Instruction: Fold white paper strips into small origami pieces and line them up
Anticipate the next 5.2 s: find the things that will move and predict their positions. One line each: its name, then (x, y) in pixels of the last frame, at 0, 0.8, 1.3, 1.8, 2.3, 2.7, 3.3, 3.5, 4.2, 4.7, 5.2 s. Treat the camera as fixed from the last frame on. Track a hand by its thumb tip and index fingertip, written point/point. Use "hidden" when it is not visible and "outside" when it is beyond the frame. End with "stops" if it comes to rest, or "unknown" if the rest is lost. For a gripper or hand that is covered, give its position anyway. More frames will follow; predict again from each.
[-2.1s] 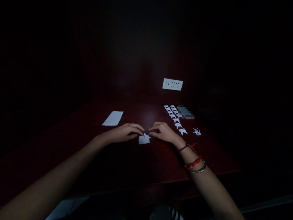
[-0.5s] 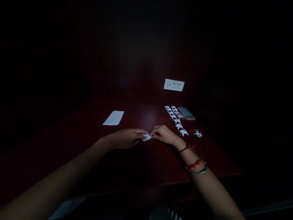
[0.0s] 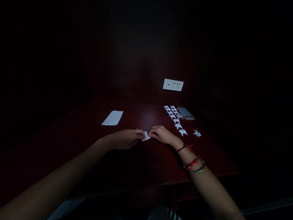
left hand: (137, 141)/(148, 141) (137, 140)/(150, 140) (135, 141)/(149, 139) (135, 141)/(148, 141) (134, 141)/(148, 140) (133, 141)/(149, 137) (132, 142)/(149, 139) stops
right hand: (150, 135)/(149, 137) (152, 135)/(150, 135) (152, 136)/(149, 137) (153, 137)/(147, 137) (157, 134)/(152, 135) (151, 137)/(151, 135) (151, 137)/(149, 136) (152, 137)/(149, 137) (152, 139)/(149, 140) stops

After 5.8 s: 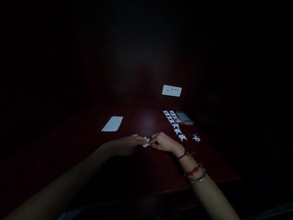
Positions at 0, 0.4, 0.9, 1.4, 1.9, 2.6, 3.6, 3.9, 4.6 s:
left hand: (132, 147)/(150, 145) (133, 146)/(149, 145) (141, 148)/(148, 143) (142, 140)/(147, 135) (144, 137)/(146, 130) (143, 145)/(145, 145) (132, 153)/(145, 144) (137, 155)/(144, 142) unknown
right hand: (152, 145)/(146, 145) (154, 145)/(148, 146) (153, 144)/(148, 143) (150, 147)/(147, 141) (148, 137)/(149, 137) (150, 147)/(146, 144) (146, 144)/(145, 145) stops

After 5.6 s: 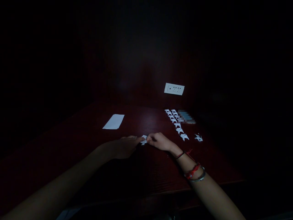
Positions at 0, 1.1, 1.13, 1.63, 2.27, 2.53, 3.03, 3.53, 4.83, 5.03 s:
left hand: (136, 148)/(145, 140) (137, 148)/(146, 140) (137, 149)/(146, 140) (136, 148)/(147, 140) (132, 149)/(146, 142) (131, 147)/(146, 142) (130, 144)/(145, 142) (131, 143)/(145, 143) (131, 142)/(144, 143) (133, 141)/(144, 143)
right hand: (149, 142)/(148, 143) (149, 141)/(148, 138) (149, 141)/(148, 138) (148, 142)/(147, 138) (149, 140)/(148, 139) (148, 141)/(147, 138) (152, 141)/(147, 144) (151, 144)/(145, 144) (153, 141)/(144, 142) (153, 140)/(147, 137)

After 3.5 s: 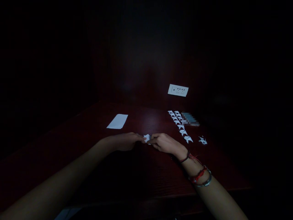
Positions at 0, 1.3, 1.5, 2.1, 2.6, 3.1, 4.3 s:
left hand: (134, 143)/(148, 143) (134, 142)/(147, 144) (136, 141)/(147, 144) (133, 140)/(148, 145) (136, 144)/(150, 144) (133, 147)/(150, 144) (134, 152)/(150, 147)
right hand: (154, 145)/(147, 144) (156, 141)/(147, 142) (156, 141)/(150, 137) (153, 145)/(149, 143) stops

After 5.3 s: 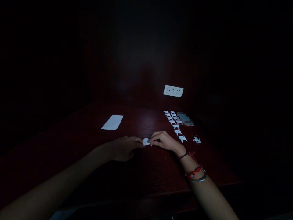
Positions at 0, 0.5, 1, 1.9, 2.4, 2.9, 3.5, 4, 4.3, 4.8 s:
left hand: (132, 152)/(146, 148) (133, 149)/(145, 148) (133, 146)/(144, 148) (133, 146)/(144, 149) (132, 146)/(145, 148) (132, 147)/(145, 148) (135, 148)/(146, 148) stops
right hand: (152, 144)/(149, 144) (151, 144)/(146, 145) (153, 146)/(147, 147) (155, 146)/(147, 147) (153, 147)/(146, 148) (151, 138)/(147, 135) (148, 142)/(145, 140) (150, 140)/(146, 141) (149, 142)/(145, 144) (151, 143)/(147, 146)

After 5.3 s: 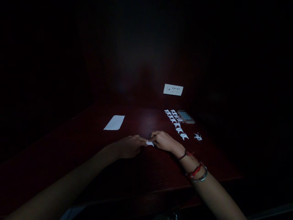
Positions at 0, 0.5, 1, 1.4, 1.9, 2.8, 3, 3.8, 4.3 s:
small white folded paper piece: (150, 143) (151, 143) (149, 144) (147, 136) (148, 137) (148, 134) (149, 135) stops
left hand: (141, 148)/(150, 146) (141, 147)/(150, 147) (142, 138)/(147, 140) (147, 135)/(148, 135) (147, 136)/(148, 137) (146, 133)/(148, 130) (146, 134)/(148, 133) (146, 133)/(146, 134) (145, 136)/(147, 137)
right hand: (155, 142)/(149, 143) (161, 139)/(158, 141) (151, 143)/(151, 142) (151, 135)/(151, 135) (150, 137)/(150, 138) (153, 134)/(152, 135) stops

